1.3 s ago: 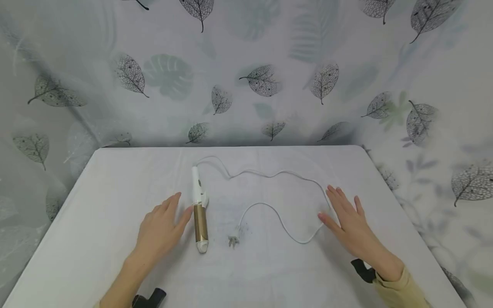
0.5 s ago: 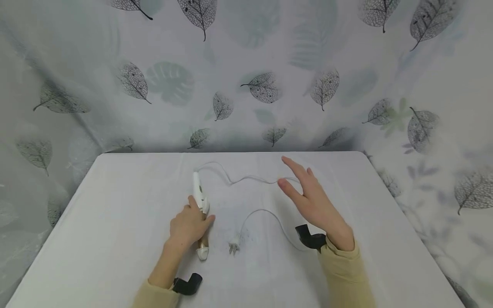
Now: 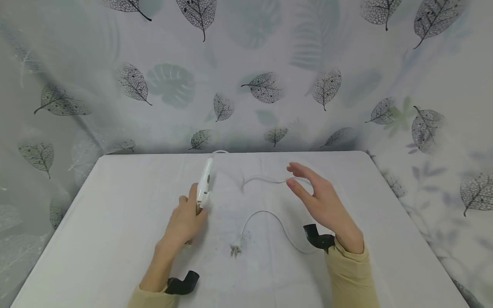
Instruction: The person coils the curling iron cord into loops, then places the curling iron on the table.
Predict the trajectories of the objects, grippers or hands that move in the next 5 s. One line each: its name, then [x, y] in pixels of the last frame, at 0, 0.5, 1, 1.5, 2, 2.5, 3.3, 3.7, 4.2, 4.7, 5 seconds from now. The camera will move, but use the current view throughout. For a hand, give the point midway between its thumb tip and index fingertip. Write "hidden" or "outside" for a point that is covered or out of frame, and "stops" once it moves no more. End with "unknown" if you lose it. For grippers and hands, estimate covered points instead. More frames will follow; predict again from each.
white and gold curling iron with cord: [201, 200] [215, 184] [217, 181] [220, 190] [224, 203] [224, 212] [222, 208] [214, 196] [210, 185] [206, 182] [203, 179]
left hand: [203, 197] [217, 185] [220, 184] [229, 193] [233, 208] [233, 219] [231, 214] [221, 203] [213, 192] [211, 187] [207, 185]
right hand: [291, 174] [283, 177] [263, 184] [252, 196] [254, 201] [264, 195] [274, 186] stops

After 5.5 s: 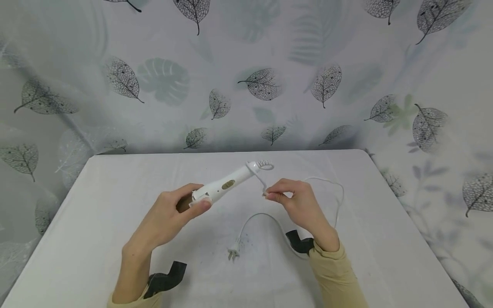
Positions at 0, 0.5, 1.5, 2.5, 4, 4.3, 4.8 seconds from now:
white and gold curling iron with cord: [206, 194] [216, 213] [220, 225] [207, 203] [203, 186] [209, 191] [211, 194]
left hand: [211, 198] [223, 218] [227, 237] [214, 209] [211, 191] [215, 196] [218, 199]

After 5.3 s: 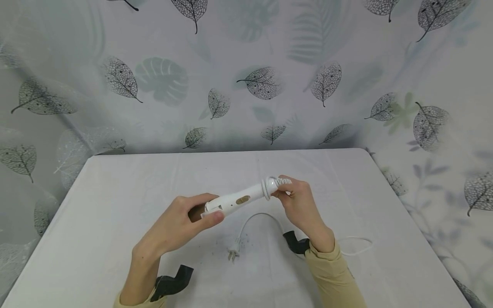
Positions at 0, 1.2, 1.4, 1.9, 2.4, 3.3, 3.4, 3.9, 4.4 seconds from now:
white and gold curling iron with cord: [218, 206] [219, 225] [220, 226] [218, 219] [214, 210] [209, 194] [208, 193] [204, 187] [202, 185]
left hand: [225, 211] [226, 234] [227, 237] [225, 229] [223, 217] [217, 196] [216, 195] [212, 190] [209, 187]
right hand: [272, 193] [266, 195] [268, 193] [269, 191] [265, 191] [265, 183] [264, 184] [260, 189] [259, 191]

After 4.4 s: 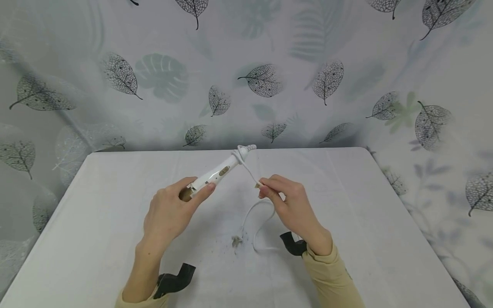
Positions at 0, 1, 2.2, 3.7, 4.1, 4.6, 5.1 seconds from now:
white and gold curling iron with cord: [203, 184] [210, 191] [222, 223] [217, 218] [215, 212] [212, 205] [211, 199]
left hand: [209, 186] [216, 194] [230, 230] [223, 225] [222, 217] [219, 207] [220, 203]

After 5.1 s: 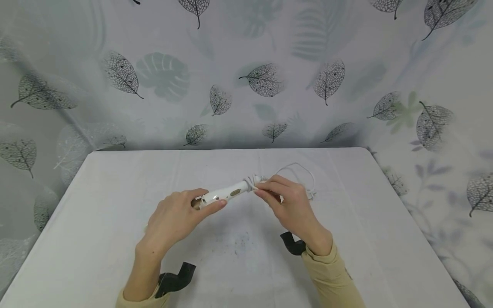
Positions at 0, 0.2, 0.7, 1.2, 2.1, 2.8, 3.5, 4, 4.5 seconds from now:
white and gold curling iron with cord: [212, 198] [214, 198] [209, 192] [205, 186] [199, 179] [206, 184] [216, 197] [220, 205] [220, 211]
left hand: [220, 202] [222, 201] [217, 194] [212, 189] [205, 182] [214, 188] [223, 204] [228, 212] [230, 217]
right hand: [258, 193] [260, 192] [263, 188] [264, 185] [267, 183] [265, 187] [265, 190] [268, 185] [269, 181]

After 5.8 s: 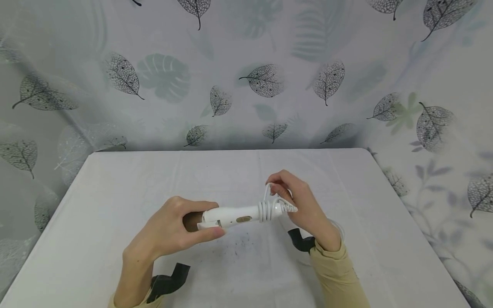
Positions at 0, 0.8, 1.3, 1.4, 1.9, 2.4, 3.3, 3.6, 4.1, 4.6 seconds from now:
white and gold curling iron with cord: [215, 217] [218, 221] [222, 225] [220, 225] [223, 224] [222, 219] [208, 199] [205, 190] [200, 184] [198, 182]
left hand: [224, 226] [222, 234] [226, 238] [227, 238] [225, 238] [228, 229] [215, 205] [210, 193] [208, 191] [204, 187]
right hand: [271, 187] [271, 191] [268, 191] [267, 191] [262, 194] [261, 198] [259, 195] [263, 193] [263, 188] [266, 184]

